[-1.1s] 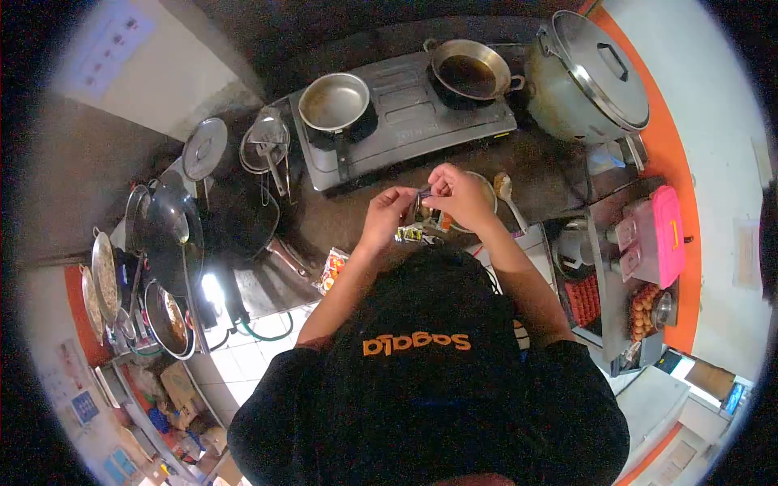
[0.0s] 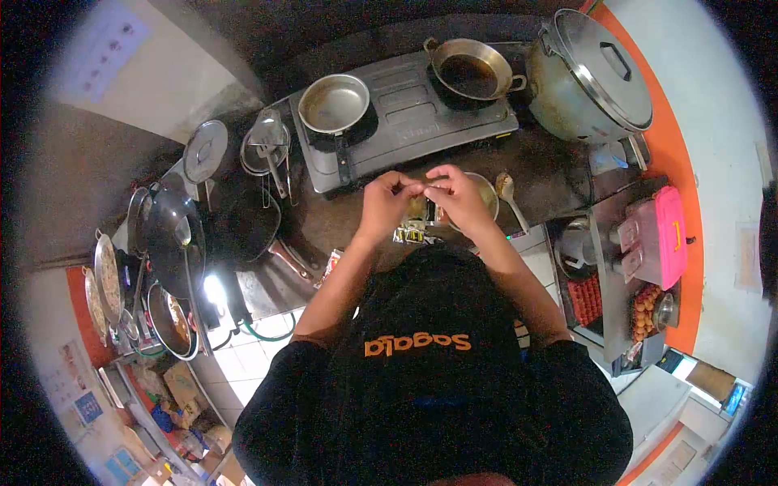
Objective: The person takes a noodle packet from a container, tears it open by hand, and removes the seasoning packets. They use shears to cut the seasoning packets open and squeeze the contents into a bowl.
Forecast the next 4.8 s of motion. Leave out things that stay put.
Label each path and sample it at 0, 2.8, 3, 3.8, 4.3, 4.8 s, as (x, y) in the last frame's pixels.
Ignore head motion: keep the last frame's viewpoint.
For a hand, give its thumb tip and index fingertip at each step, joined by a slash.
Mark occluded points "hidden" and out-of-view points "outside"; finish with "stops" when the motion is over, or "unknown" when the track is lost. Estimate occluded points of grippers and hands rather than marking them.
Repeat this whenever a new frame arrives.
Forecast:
clear sauce sachet strip with orange and dark compartments: (425, 207) (396, 233) (422, 231) (426, 235) stops
left hand: (418, 185)/(415, 178) (410, 226)/(413, 216) (409, 224)/(410, 226) (419, 219)/(418, 219) (418, 224)/(417, 223) (424, 224)/(420, 221)
right hand: (426, 191)/(428, 177) (480, 205)/(479, 195) (464, 207)/(459, 195) (432, 217)/(431, 219) stops

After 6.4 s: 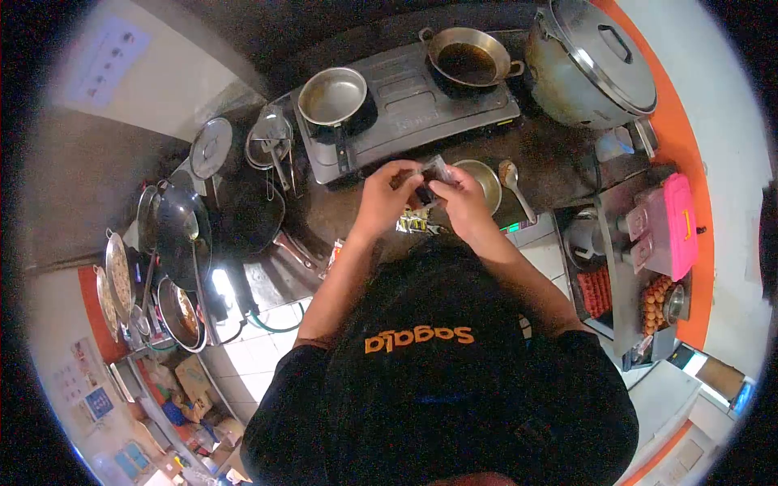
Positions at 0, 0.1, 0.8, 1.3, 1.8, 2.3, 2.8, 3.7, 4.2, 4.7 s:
clear sauce sachet strip with orange and dark compartments: (427, 182) (423, 188) (417, 212) (413, 204) (413, 204) (404, 195) (393, 169) (352, 182) (346, 202) (348, 193)
black-handled metal shears: (435, 229) (435, 229) (435, 229) (435, 229) (435, 229) (435, 229) (435, 229) (432, 235) (437, 248) (438, 208)
left hand: (416, 173)/(412, 165) (416, 179)/(416, 173) (416, 191)/(414, 192) (405, 192)/(402, 191) (401, 191)/(398, 188) (390, 185)/(393, 184) (399, 177)/(395, 159) (349, 186)/(341, 171) (342, 206)/(330, 186) (344, 198)/(334, 181)
right hand: (433, 183)/(432, 170) (436, 180)/(432, 171) (426, 190)/(429, 186) (423, 186)/(425, 181) (421, 187)/(422, 183) (414, 180)/(416, 177) (410, 162)/(410, 159) (437, 239)/(437, 227) (448, 250)/(445, 254) (453, 242)/(449, 206)

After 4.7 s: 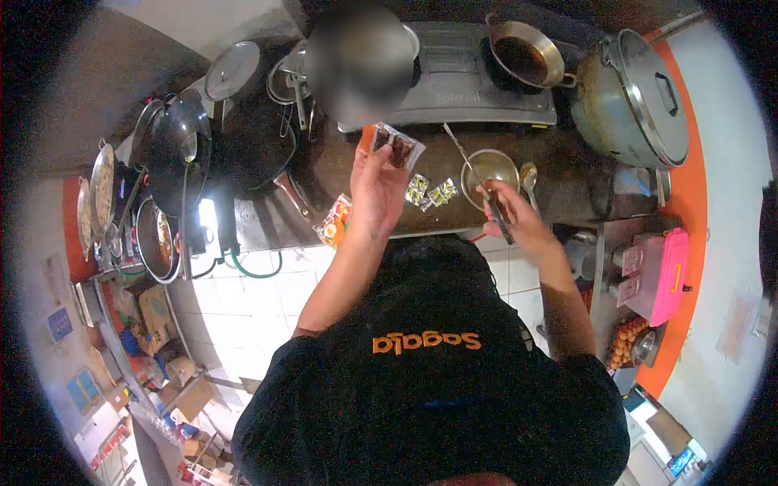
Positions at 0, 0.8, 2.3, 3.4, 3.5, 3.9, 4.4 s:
clear sauce sachet strip with orange and dark compartments: (391, 145) (384, 139) (395, 143) (371, 138) stops
black-handled metal shears: (481, 188) (462, 169) (416, 95) (463, 171) (462, 167) stops
left hand: (386, 148)/(379, 128) (385, 143)/(370, 121) (403, 152)/(384, 128) (373, 145)/(354, 114) (376, 143)/(356, 112) stops
right hand: (483, 227)/(484, 189) (469, 205)/(471, 167) (402, 125)/(408, 91) (472, 207)/(470, 166) (471, 204)/(469, 163) (466, 194)/(464, 158) (469, 192)/(465, 155)

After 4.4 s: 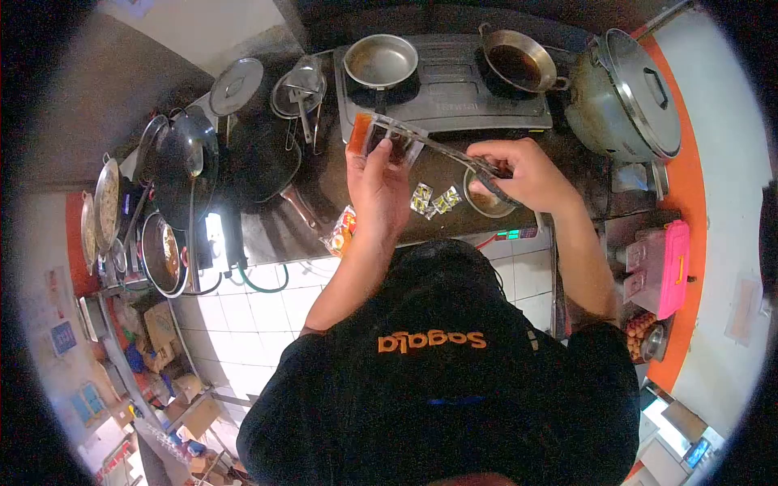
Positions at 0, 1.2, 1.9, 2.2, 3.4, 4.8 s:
clear sauce sachet strip with orange and dark compartments: (385, 140) (423, 154) (432, 183) (430, 194) (477, 192) (482, 195)
black-handled metal shears: (467, 162) (466, 163) (453, 187) (443, 198) (434, 209) (434, 209)
left hand: (387, 143)/(371, 120) (423, 157)/(418, 134) (435, 186)/(435, 170) (429, 199)/(432, 182) (475, 190)/(473, 183) (481, 197)/(481, 197)
right hand: (475, 190)/(469, 156) (481, 189)/(478, 163) (462, 211)/(465, 194) (446, 220)/(451, 208) (484, 209)/(478, 207) (484, 196)/(485, 199)

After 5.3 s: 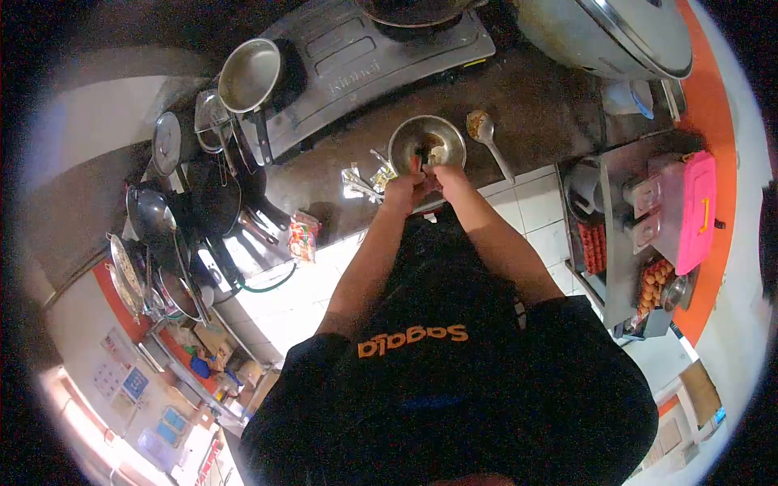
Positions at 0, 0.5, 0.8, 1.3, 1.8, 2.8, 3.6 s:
left hand: (421, 173)/(424, 172) (420, 177)/(423, 178) (421, 179)/(422, 179) (416, 176)/(418, 181) (417, 178)/(418, 176) (405, 178)/(411, 180) (338, 290)/(338, 286)
right hand: (423, 166)/(426, 167) (421, 162)/(425, 158) (423, 162)/(432, 157) (419, 162)/(427, 161) (417, 167)/(420, 164) (439, 161)/(446, 156) (398, 223)/(401, 227)

